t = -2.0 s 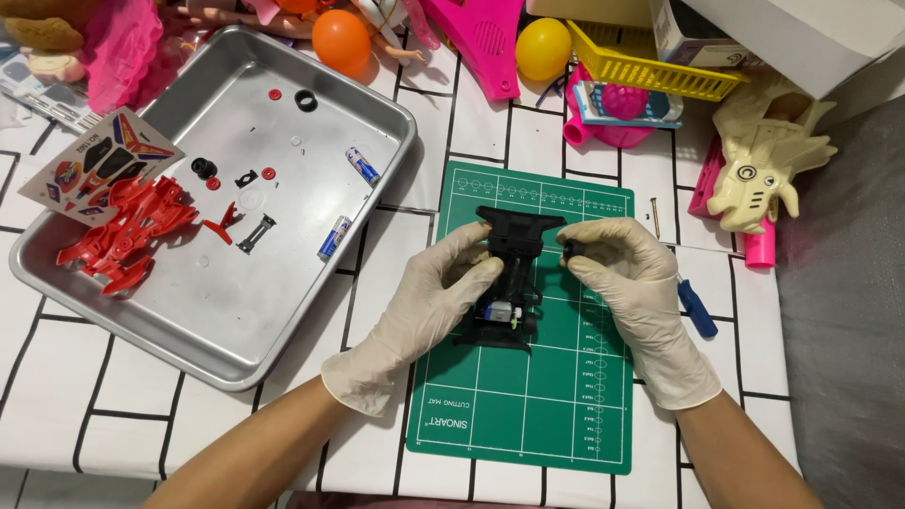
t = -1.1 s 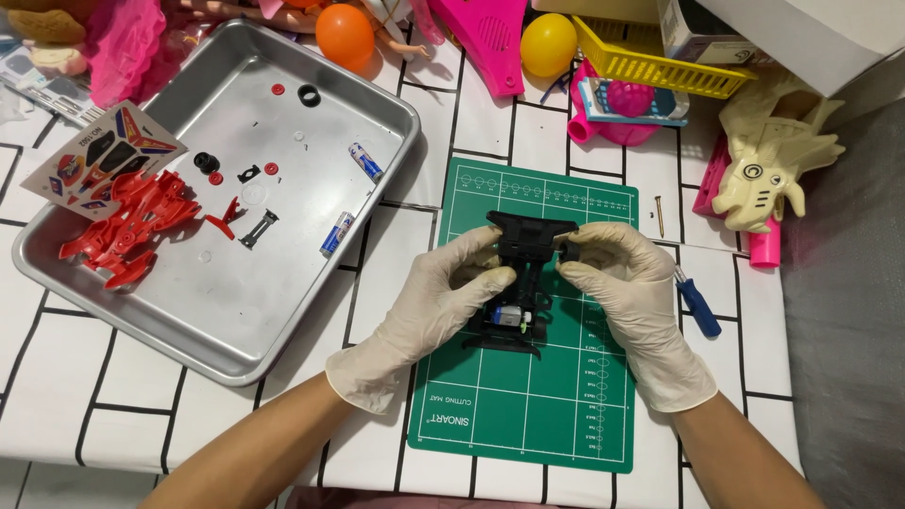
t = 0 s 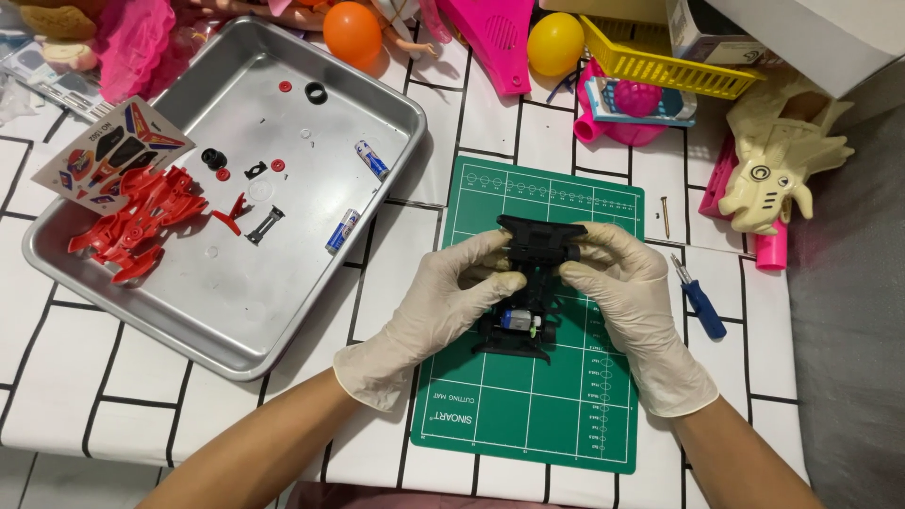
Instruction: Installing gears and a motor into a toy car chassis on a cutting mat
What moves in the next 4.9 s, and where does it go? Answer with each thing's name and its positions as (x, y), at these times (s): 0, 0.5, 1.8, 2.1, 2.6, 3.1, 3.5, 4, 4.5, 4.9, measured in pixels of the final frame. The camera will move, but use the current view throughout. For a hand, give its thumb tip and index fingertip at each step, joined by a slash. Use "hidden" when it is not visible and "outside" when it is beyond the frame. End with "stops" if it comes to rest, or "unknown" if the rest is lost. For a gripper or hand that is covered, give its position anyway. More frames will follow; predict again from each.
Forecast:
black toy car chassis with motor: (529, 286) (537, 291) (543, 286) (555, 276) (553, 276) (551, 279) (551, 279) (547, 278) (541, 282) (542, 286)
small black wheel: (212, 158) (212, 158) (402, 178) (530, 224) (524, 230) (525, 234) (524, 233) (519, 232) (516, 237) (514, 241)
small black wheel with axle: (571, 253) (577, 255) (585, 248) (599, 240) (596, 240) (594, 241) (593, 242) (587, 240) (582, 246) (581, 249)
left hand: (534, 280)/(525, 233) (542, 295)/(527, 229) (415, 192)/(411, 149) (524, 227)/(526, 198) (525, 239)/(525, 212) (525, 239)/(525, 214) (528, 243)/(522, 214) (531, 248)/(520, 215) (521, 248)/(515, 221) (519, 251)/(513, 223)
right hand: (559, 265)/(572, 226) (555, 264)/(567, 235) (563, 256)/(576, 228) (577, 248)/(590, 221) (577, 246)/(592, 221) (574, 247)/(589, 224) (569, 249)/(586, 224) (582, 246)/(581, 226) (577, 247)/(573, 230) (575, 250)/(572, 232)

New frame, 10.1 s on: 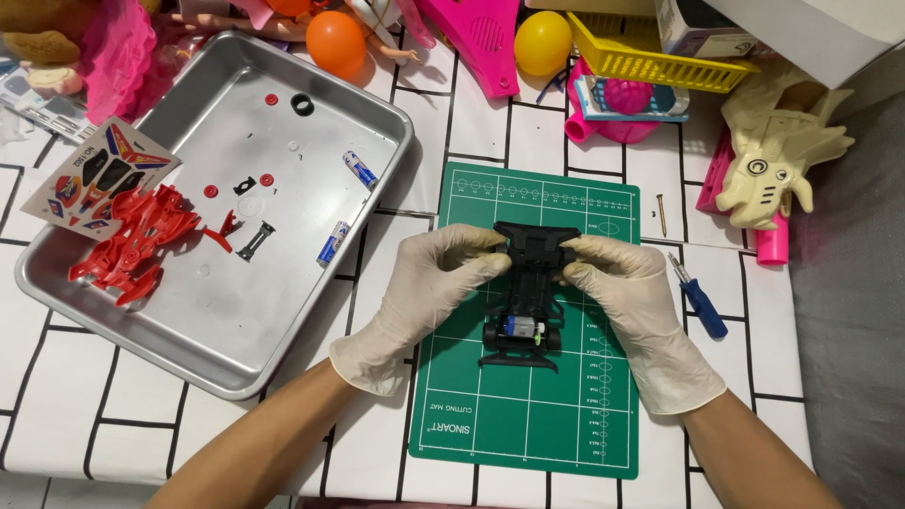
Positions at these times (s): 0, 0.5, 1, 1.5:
black toy car chassis with motor: (527, 294) (524, 292) (548, 312) (560, 312)
small black wheel: (502, 250) (499, 245) (527, 268) (538, 270)
left hand: (508, 261)/(502, 238) (510, 256)/(503, 233) (537, 286)/(526, 247) (490, 231)/(476, 205)
right hand: (561, 264)/(560, 245) (558, 265)/(559, 244) (541, 286)/(561, 231) (545, 281)/(568, 237)

